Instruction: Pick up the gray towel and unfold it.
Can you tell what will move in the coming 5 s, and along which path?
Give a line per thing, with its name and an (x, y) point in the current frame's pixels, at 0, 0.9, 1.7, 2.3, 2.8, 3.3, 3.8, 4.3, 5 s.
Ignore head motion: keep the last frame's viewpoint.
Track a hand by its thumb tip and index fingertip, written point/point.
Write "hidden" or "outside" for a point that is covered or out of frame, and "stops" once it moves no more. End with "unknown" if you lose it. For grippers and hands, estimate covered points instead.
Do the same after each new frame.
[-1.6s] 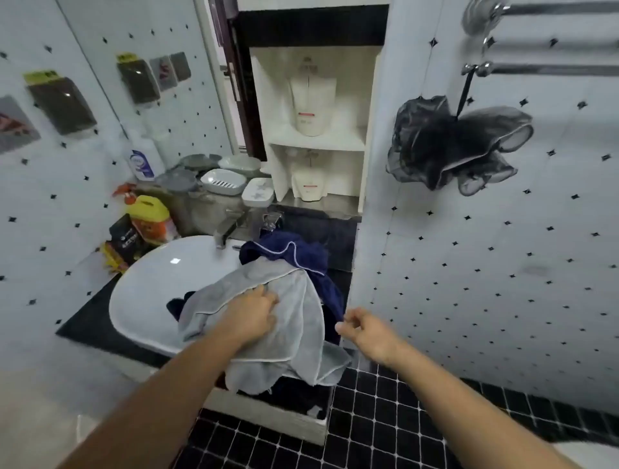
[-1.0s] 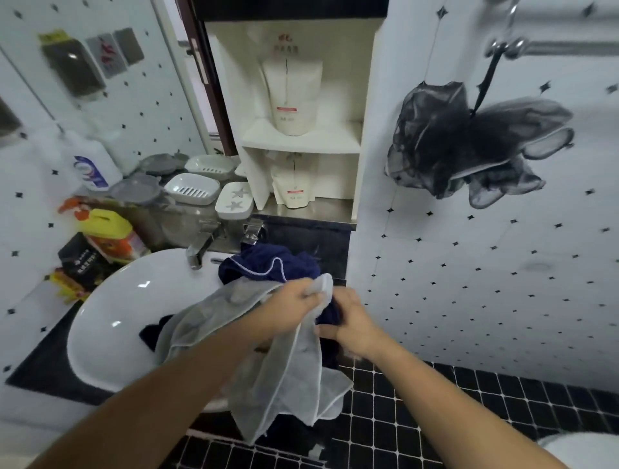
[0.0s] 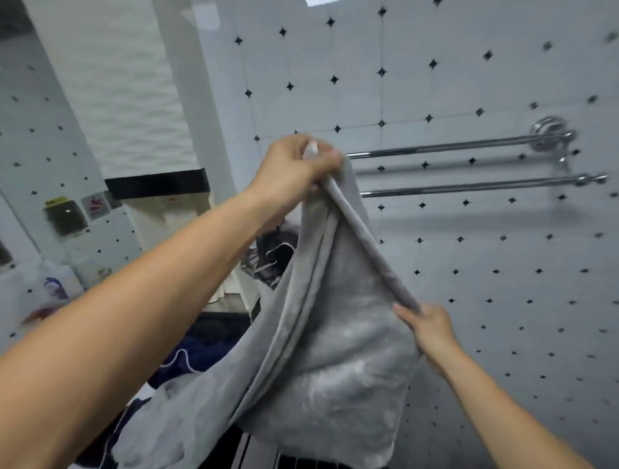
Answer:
gray towel: (319, 348) (440, 325) (395, 327) (379, 329) (400, 347) (378, 344) (376, 341) (398, 352) (446, 329)
left hand: (336, 162)/(333, 157) (411, 232)/(412, 249) (377, 205)/(380, 214) (370, 254)/(379, 253) (390, 244)/(397, 251) (363, 223)/(368, 228) (339, 228)/(341, 214) (342, 237)/(346, 246) (364, 229)/(361, 242)
right hand: (390, 309)/(396, 320) (425, 216)/(424, 226) (471, 347)/(471, 352) (380, 256)/(380, 244) (388, 245)/(397, 260) (438, 380)/(452, 362) (500, 330)/(516, 330) (551, 310)/(560, 320) (581, 284)/(578, 274)

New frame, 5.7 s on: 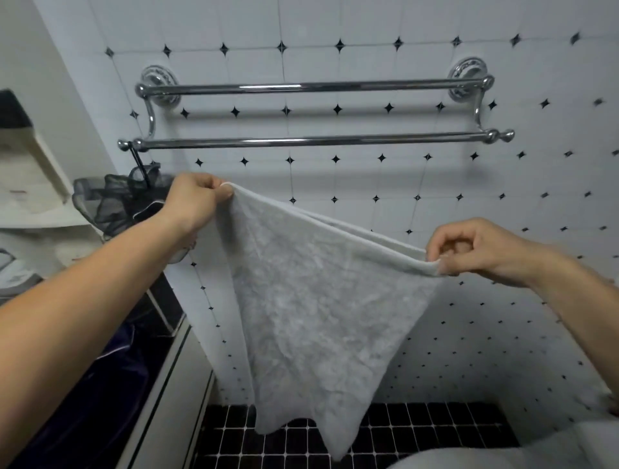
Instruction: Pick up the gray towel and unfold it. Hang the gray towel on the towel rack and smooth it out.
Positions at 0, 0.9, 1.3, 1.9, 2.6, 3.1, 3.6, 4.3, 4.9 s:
gray towel: (314, 319) (305, 318) (318, 352) (308, 348) (336, 305) (329, 220) (322, 166) (330, 134) (333, 156)
left hand: (231, 183)/(227, 199) (249, 218)/(244, 228) (236, 240)/(234, 251) (223, 252)/(226, 256) (239, 221)/(240, 223) (245, 170)/(245, 159) (237, 84)/(235, 75) (249, 84)/(235, 78) (244, 80)/(241, 99)
right hand: (433, 280)/(432, 269) (417, 286)/(438, 285) (386, 298)/(387, 290) (388, 293)/(390, 297) (414, 232)/(416, 225) (409, 163)/(412, 159) (416, 76)/(426, 79) (418, 75)/(428, 71) (424, 77)/(418, 106)

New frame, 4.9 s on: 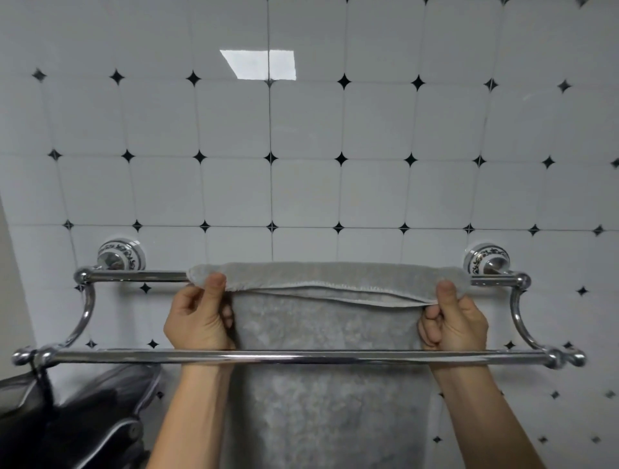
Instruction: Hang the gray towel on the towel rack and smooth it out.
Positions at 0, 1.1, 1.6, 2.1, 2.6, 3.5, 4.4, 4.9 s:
gray towel: (331, 372) (331, 398) (322, 435) (319, 456) (329, 424) (323, 425) (338, 432) (334, 424)
left hand: (216, 273)/(213, 287) outside outside outside (215, 287)/(203, 303) (185, 270)/(176, 278) (229, 288)/(219, 291) (214, 262)/(202, 283)
right hand: (446, 278)/(440, 305) outside outside (501, 453)/outside (451, 284)/(450, 291) (482, 270)/(495, 268) (456, 286)/(474, 272) (466, 290)/(478, 282)

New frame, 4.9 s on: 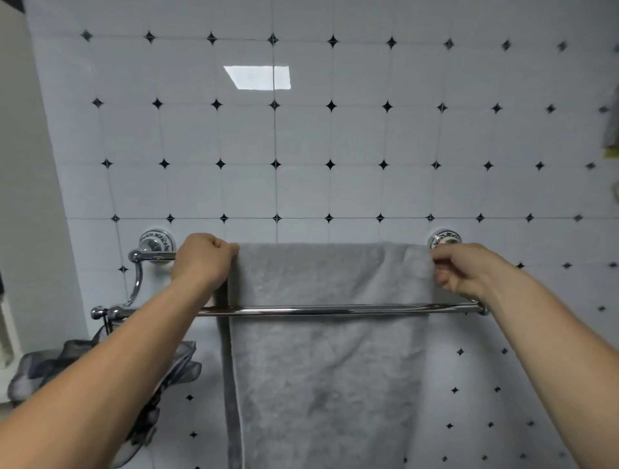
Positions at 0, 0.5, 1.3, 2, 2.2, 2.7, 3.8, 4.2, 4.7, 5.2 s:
gray towel: (327, 358) (329, 360) (321, 360) (322, 374) (321, 359) (324, 359) (325, 360) (328, 356) (322, 354) (323, 344)
left hand: (236, 244)/(228, 258) (220, 243)/(210, 254) (213, 251)/(200, 263) (212, 240)/(202, 262) (211, 242)/(207, 263) (211, 234)/(193, 240) (227, 254)/(227, 238) (216, 272)/(219, 248) (255, 334)/(229, 316) (271, 421)/(262, 401)
right hand: (424, 262)/(430, 254) (441, 254)/(449, 251) (399, 263)/(419, 254) (419, 264)/(437, 261) (416, 266)/(436, 266) (406, 262)/(419, 265) (406, 260)/(402, 239) (421, 266)/(422, 248) (393, 340)/(399, 323) (382, 428)/(384, 406)

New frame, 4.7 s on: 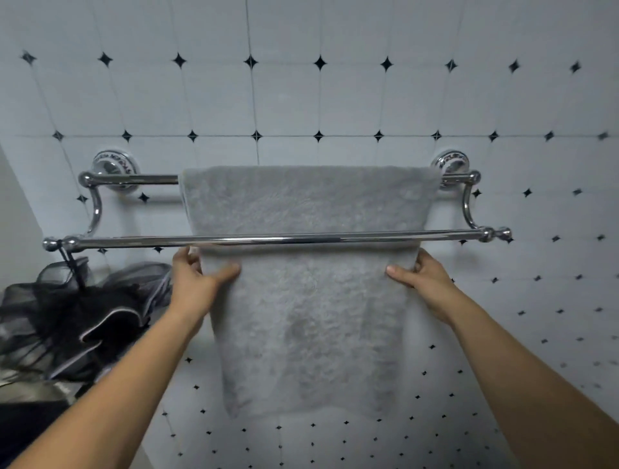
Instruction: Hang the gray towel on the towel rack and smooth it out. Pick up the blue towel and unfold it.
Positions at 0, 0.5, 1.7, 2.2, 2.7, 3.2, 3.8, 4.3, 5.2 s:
gray towel: (311, 285) (312, 293) (315, 293) (250, 348) stops
left hand: (238, 267)/(209, 249) (260, 348)/(251, 330) (242, 397)/(238, 392) outside outside outside outside outside outside/(205, 416)
right hand: (384, 271)/(392, 254) (369, 351)/(372, 332) (389, 398)/(386, 384) outside outside outside outside outside (361, 285)/(368, 310)

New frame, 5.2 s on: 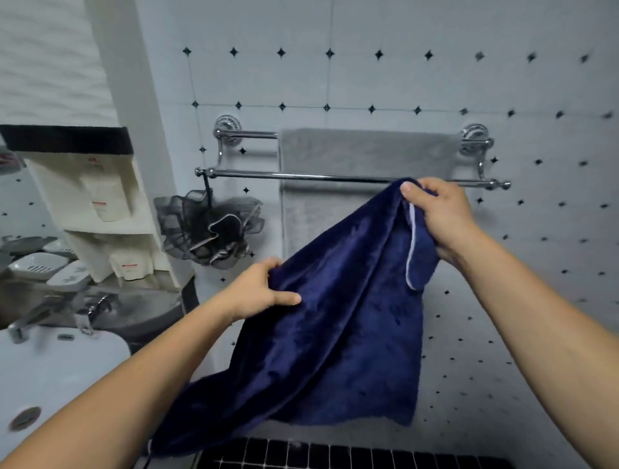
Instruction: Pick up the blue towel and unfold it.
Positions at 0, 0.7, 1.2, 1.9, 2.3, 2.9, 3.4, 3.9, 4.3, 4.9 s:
navy blue towel with white trim: (334, 334) (426, 371) (392, 337) (361, 327) (363, 345) (363, 334) (362, 336) (355, 353) (358, 362) (347, 345)
left hand: (304, 301)/(293, 274) (408, 192)/(400, 201) (428, 234)/(419, 230) (368, 186)/(363, 165) (341, 202)/(341, 193) (372, 243)/(377, 238) (369, 240)/(363, 272) (357, 234)/(366, 245) (363, 277)/(369, 260) (336, 220)/(345, 224)
right hand: (398, 189)/(401, 198) (418, 228)/(408, 230) (441, 258)/(431, 257) (388, 328)/(384, 318) (406, 281)/(400, 295) (384, 219)/(382, 220) (403, 247)/(411, 243) (362, 250)/(361, 243) (354, 242)/(364, 247) (374, 369)/(385, 343)

